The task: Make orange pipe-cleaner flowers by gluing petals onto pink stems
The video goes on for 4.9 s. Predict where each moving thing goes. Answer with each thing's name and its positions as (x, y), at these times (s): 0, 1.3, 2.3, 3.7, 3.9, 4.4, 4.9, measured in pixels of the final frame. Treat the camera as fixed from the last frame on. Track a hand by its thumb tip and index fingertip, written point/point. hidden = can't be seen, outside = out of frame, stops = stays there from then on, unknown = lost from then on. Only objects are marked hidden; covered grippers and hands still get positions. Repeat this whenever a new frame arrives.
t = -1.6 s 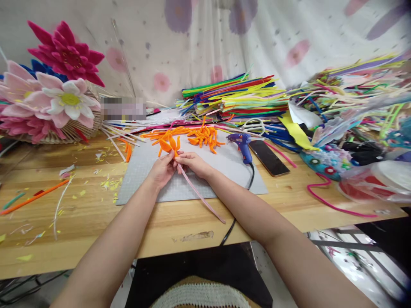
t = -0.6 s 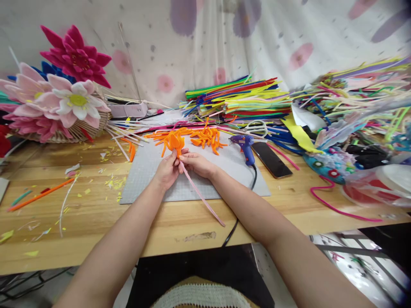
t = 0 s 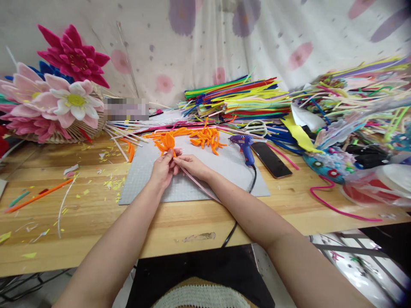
orange pipe-cleaner flower with pink stem: (172, 152) (158, 147) (160, 147) (176, 159) stops
blue hot glue gun: (245, 145) (245, 145) (245, 145) (245, 145) (245, 145) (244, 144) (250, 135)
left hand: (173, 148)/(178, 151) (159, 146)/(161, 146) (160, 144)/(164, 146) (185, 157)/(181, 153) (184, 157)/(180, 155) (176, 155)/(175, 152) (177, 155)/(175, 152)
right hand: (172, 159)/(172, 168) (174, 160)/(171, 165) (183, 156)/(182, 162) (187, 162)/(183, 161) (190, 158)/(187, 155) (240, 163)/(248, 169) (237, 139)/(239, 143)

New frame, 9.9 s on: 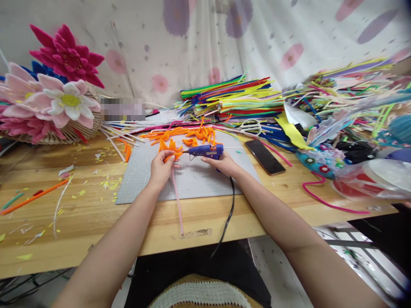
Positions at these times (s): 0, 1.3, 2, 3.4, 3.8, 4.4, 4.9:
blue hot glue gun: (209, 151) (211, 150) (210, 151) (238, 140) stops
left hand: (176, 156)/(175, 153) (176, 155)/(175, 153) (177, 155)/(175, 153) (175, 151)/(172, 149) (168, 149)/(164, 147) (166, 149)/(165, 152) (167, 154)/(170, 151)
right hand: (201, 159)/(204, 159) (203, 159)/(205, 158) (202, 159)/(207, 159) (230, 146)/(236, 147) (225, 162)/(238, 163) (190, 146)/(198, 145) (199, 145)/(204, 144)

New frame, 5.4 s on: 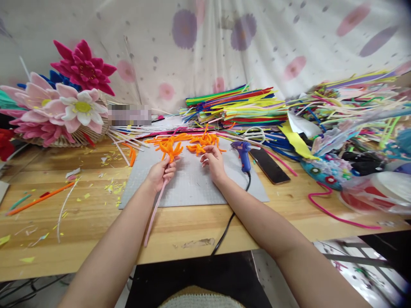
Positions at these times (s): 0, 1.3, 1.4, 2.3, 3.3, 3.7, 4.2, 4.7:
orange pipe-cleaner flower with pink stem: (171, 157) (177, 164) (177, 164) (178, 160) (179, 161) stops
orange pipe-cleaner petal: (202, 151) (187, 156) (187, 156) (187, 154) (187, 154) (190, 156) stops
left hand: (170, 157)/(178, 157) (177, 158)/(183, 163) (177, 158)/(184, 163) (184, 157)/(186, 166) (177, 160)/(184, 163) (183, 163)/(187, 167) (183, 164)/(186, 168) (181, 163)/(183, 167)
right hand: (204, 154)/(205, 150) (188, 159)/(191, 160) (187, 160)/(188, 161) (187, 158)/(192, 162) (188, 159)/(192, 149) (185, 164)/(191, 148) (185, 164)/(189, 149) (182, 165)/(187, 152)

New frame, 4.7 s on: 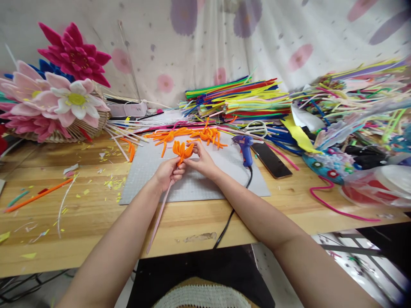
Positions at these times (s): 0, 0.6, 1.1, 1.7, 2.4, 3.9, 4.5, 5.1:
right hand: (183, 160)/(188, 147) (183, 161)/(187, 147) (185, 155)/(192, 144) (186, 153)/(194, 144) (188, 155)/(192, 144) (193, 149)/(191, 150) stops

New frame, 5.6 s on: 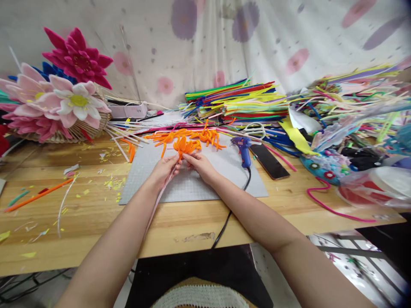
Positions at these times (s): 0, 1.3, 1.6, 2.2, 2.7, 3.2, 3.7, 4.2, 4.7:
left hand: (183, 155)/(183, 160) (189, 157)/(191, 162) (189, 158)/(189, 162) (189, 159)/(190, 163) (188, 158)/(190, 162) (188, 157)/(190, 165) (183, 156)/(186, 163) (181, 157)/(177, 152) (180, 158)/(178, 154)

